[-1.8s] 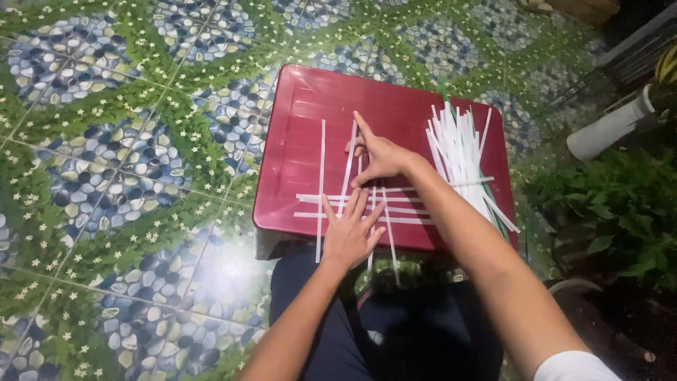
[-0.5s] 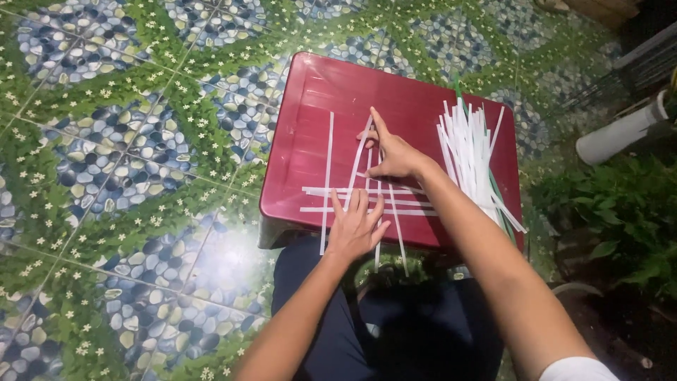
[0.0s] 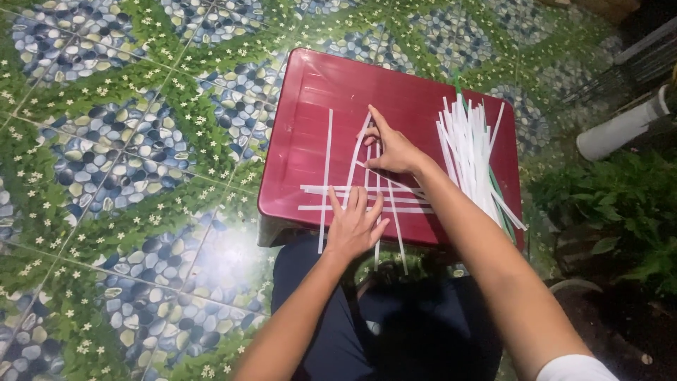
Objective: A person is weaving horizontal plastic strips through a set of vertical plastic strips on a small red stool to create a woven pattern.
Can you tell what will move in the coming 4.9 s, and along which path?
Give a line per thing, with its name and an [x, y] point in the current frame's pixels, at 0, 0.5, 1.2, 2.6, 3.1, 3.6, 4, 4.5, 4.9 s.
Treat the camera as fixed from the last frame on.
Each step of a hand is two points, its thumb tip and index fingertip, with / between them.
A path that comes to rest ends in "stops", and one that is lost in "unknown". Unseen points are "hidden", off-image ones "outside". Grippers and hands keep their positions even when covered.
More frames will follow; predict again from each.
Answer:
white plastic strip: [410, 188] [410, 189] [407, 186] [413, 179] [404, 182] stops
left hand: [387, 219]/[381, 194] [386, 221]/[380, 196] [385, 220]/[380, 196] [342, 186]/[330, 160] stops
right hand: [367, 169]/[370, 107] [368, 166]/[372, 105] [362, 169]/[374, 106] [368, 170]/[363, 162] [361, 173]/[360, 160] [358, 174]/[358, 164] [370, 181]/[367, 173] [372, 220]/[370, 213] [384, 211]/[382, 197]

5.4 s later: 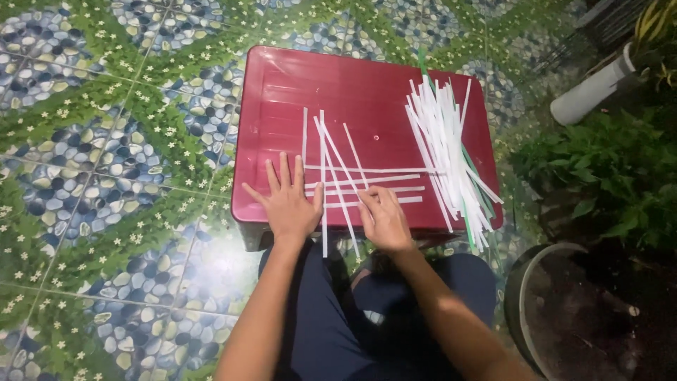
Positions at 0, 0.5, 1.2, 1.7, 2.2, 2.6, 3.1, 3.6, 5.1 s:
white plastic strip: [372, 170] [372, 170] [372, 170] [372, 170] [372, 170] [372, 170] [367, 170] [359, 168] [359, 177]
right hand: [359, 207]/[358, 195] [366, 216]/[364, 208] [360, 244]/[380, 222] [363, 243]/[366, 234] [366, 238]/[362, 234] [385, 232]/[387, 225] [409, 173]/[406, 163] [402, 169]/[397, 164] [351, 228]/[337, 185]

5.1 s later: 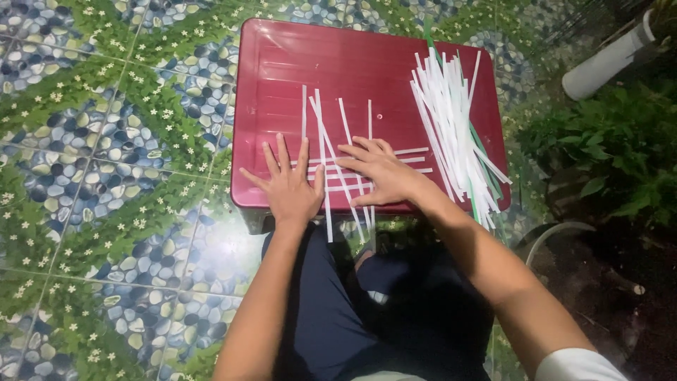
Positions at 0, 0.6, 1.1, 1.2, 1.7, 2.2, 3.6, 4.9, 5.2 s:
right hand: [352, 209]/[336, 165] [346, 213]/[331, 154] [344, 201]/[341, 154] [349, 195]/[347, 159] [347, 191]/[348, 157] [346, 186]/[348, 158] [358, 200]/[353, 157] [347, 200]/[351, 150] [334, 205]/[333, 155]

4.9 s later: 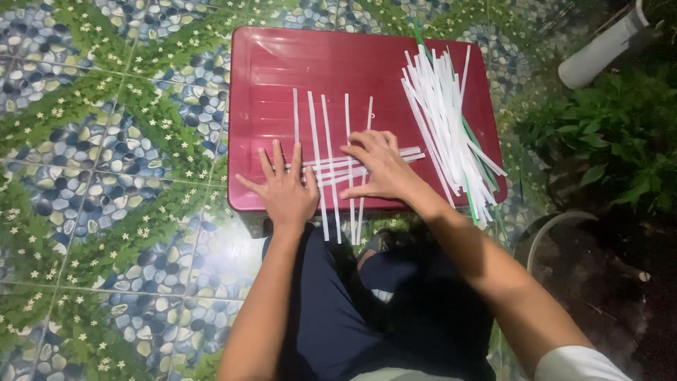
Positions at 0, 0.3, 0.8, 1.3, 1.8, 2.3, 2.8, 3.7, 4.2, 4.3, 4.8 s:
right hand: [343, 201]/[344, 151] [330, 207]/[326, 157] [347, 194]/[347, 155] [357, 180]/[358, 175] [357, 179]/[357, 171] [363, 197]/[365, 158] [363, 195]/[364, 152] [370, 193]/[370, 179] [370, 191]/[371, 177] [370, 189]/[370, 173] [369, 182]/[369, 165]

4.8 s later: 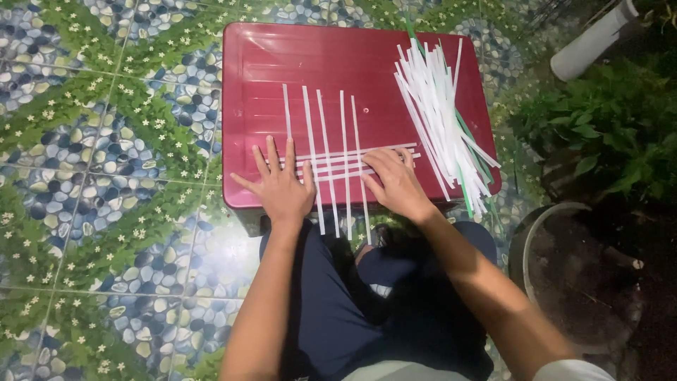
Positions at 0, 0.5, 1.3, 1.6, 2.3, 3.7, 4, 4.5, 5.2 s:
left hand: [306, 164]/[291, 139] [306, 165]/[291, 141] [325, 220]/[323, 198] [316, 273]/[323, 274] [282, 155]/[278, 126] [281, 162]/[279, 139] [281, 162]/[280, 139] unknown
right hand: [363, 177]/[363, 160] [366, 173]/[364, 156] [444, 155]/[454, 139] [422, 164]/[422, 149] [286, 219]/[286, 151] [308, 190]/[301, 178] [308, 184]/[303, 177] [308, 183]/[304, 176] [327, 188]/[327, 185]

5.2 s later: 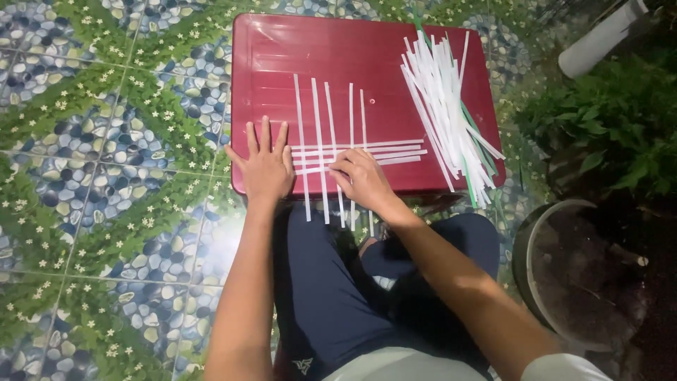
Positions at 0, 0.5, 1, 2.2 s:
left hand: [287, 148]/[286, 126] [287, 147]/[286, 125] [289, 146]/[288, 123] [340, 239]/[347, 224]
right hand: [330, 173]/[331, 170] [345, 167]/[344, 163] [421, 137]/[423, 125] [474, 173]/[472, 168]

